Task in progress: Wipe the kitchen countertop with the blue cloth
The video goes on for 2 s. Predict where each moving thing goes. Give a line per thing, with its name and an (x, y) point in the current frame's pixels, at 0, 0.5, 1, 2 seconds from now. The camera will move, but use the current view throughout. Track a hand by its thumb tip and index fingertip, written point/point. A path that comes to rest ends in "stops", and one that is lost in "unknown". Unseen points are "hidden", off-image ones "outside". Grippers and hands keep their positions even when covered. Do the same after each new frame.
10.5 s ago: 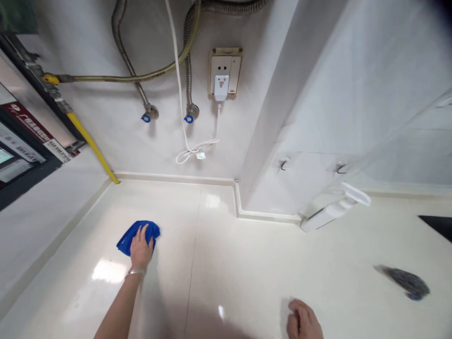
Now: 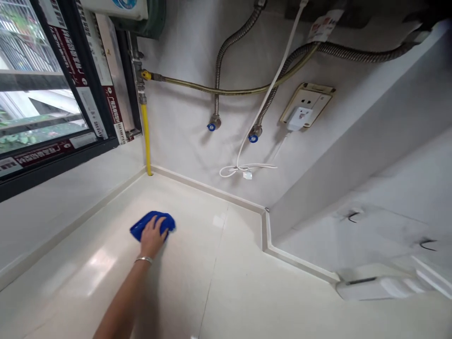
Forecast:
blue cloth: (153, 226) (141, 246) (127, 270) (260, 264)

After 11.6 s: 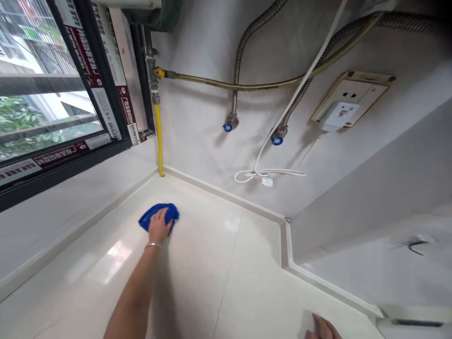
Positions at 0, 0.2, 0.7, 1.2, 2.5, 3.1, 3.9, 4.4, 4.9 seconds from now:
blue cloth: (159, 218) (109, 231) (110, 249) (130, 212) (262, 221) (269, 243) (238, 274) (134, 244) (55, 286)
left hand: (171, 220)/(168, 209) (128, 225)/(117, 219) (130, 242)/(114, 234) (145, 211)/(135, 202) (271, 233)/(271, 220) (272, 258)/(281, 252) (242, 294)/(249, 274) (152, 244)/(143, 232) (84, 274)/(58, 269)

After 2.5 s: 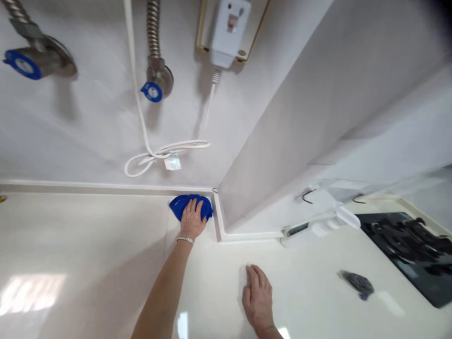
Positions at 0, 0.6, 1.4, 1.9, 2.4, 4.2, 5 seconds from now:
blue cloth: (191, 207) (201, 229) (174, 292) outside hidden (56, 213) (139, 217)
left hand: (202, 216)/(200, 202) (207, 245)/(213, 233) (183, 312)/(186, 283) outside unknown

